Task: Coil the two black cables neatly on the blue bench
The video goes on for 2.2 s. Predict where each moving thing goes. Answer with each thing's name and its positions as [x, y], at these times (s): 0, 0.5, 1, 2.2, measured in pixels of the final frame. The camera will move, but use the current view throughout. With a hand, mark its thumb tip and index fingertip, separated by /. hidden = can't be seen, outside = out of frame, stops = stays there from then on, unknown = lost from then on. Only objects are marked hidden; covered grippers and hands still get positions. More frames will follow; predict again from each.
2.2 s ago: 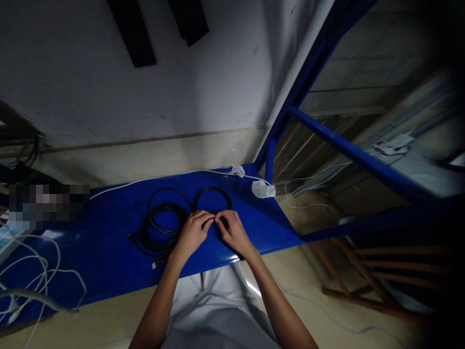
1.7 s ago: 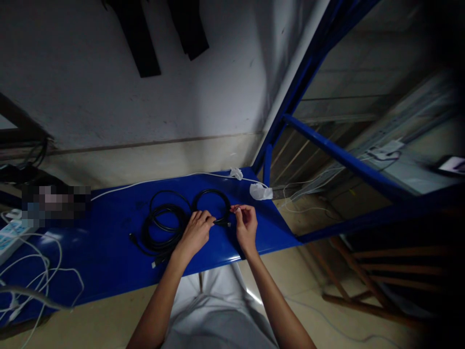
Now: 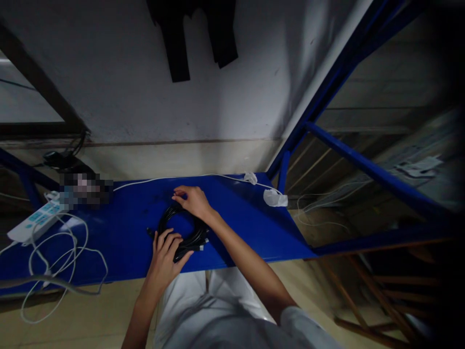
thin black cable coil: [182, 225] [183, 226] [197, 222] [223, 207]
thick black coiled cable bundle: [181, 230] [183, 231] [196, 227] [223, 212]
left hand: [190, 250]/[185, 242] [181, 257]/[160, 231] [195, 249]/[181, 216] [164, 237]/[161, 226]
right hand: [174, 198]/[173, 192] [182, 210]/[185, 198] [204, 248]/[217, 214] [229, 235]/[245, 207]

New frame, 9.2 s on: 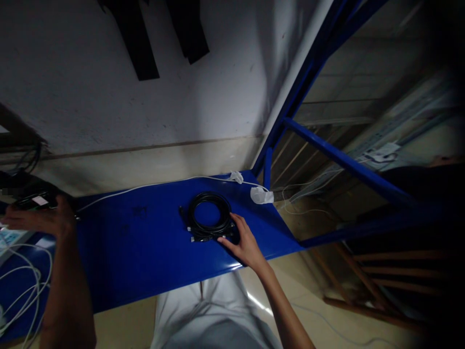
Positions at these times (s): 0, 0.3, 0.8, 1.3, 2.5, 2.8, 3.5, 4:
thin black cable coil: [209, 213] [208, 215] [208, 215] [214, 212] [172, 239] stops
thick black coiled cable bundle: [209, 217] [208, 219] [208, 218] [215, 213] [217, 211] [217, 211] [218, 210] [224, 204]
left hand: [67, 196]/[9, 214] [87, 206]/[40, 211] [125, 216]/[118, 210] [128, 215]/[126, 212] [101, 215]/[94, 211] [97, 214]/[90, 212] [127, 228]/[122, 223] [129, 233]/[128, 227]
right hand: [220, 239]/[230, 213] [221, 239]/[230, 213] [203, 243]/[201, 224] [217, 229]/[212, 222] [182, 265]/[170, 258] [180, 267]/[173, 260] [193, 246]/[194, 223] [211, 227]/[208, 213]

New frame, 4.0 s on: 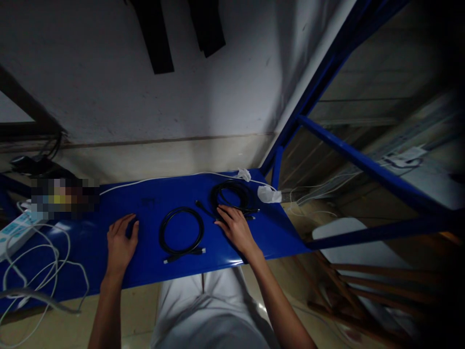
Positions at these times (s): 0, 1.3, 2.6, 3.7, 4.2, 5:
thin black cable coil: [182, 232] [217, 208] [216, 208] [216, 208] [217, 208] [228, 204]
thick black coiled cable bundle: [230, 201] [219, 210] [217, 210] [217, 210] [217, 210] [229, 205]
left hand: [138, 222]/[137, 216] [219, 219]/[223, 218] [157, 232]/[156, 225] [155, 254]/[148, 274] stops
right hand: [216, 222]/[214, 208] [216, 239]/[211, 226] [262, 219]/[256, 221] [239, 233]/[249, 248] [201, 230]/[204, 213] [226, 221]/[227, 217]

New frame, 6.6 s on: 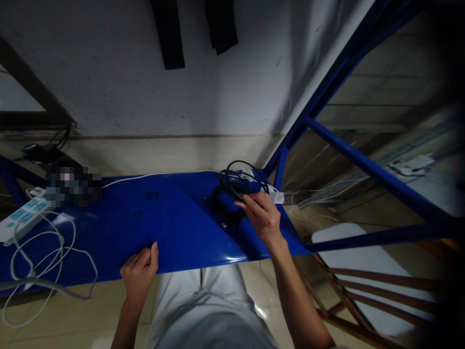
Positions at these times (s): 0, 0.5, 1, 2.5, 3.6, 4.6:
thin black cable coil: [245, 181] [194, 204] [182, 226] [188, 224] [187, 222] [187, 216]
left hand: [156, 247]/[150, 265] [204, 251]/[200, 234] [179, 255]/[188, 254] [146, 221]/[142, 209] [181, 235]/[184, 226] [193, 235]/[195, 230]
right hand: [237, 203]/[237, 197] [194, 237]/[194, 224] [180, 248]/[178, 241] [227, 222]/[225, 209] [187, 247]/[182, 243] [199, 231]/[197, 229]

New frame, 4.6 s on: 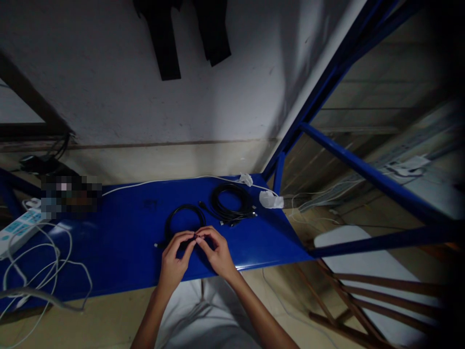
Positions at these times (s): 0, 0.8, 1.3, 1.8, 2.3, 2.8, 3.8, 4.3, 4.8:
thin black cable coil: [185, 224] [185, 225] [185, 225] [184, 227] [184, 214] [190, 219] stops
left hand: [192, 243]/[194, 238] [189, 240]/[191, 237] [186, 239]/[191, 232] [188, 250]/[188, 243] [186, 230]/[185, 225] [191, 236]/[194, 230] [191, 239]/[195, 235] stops

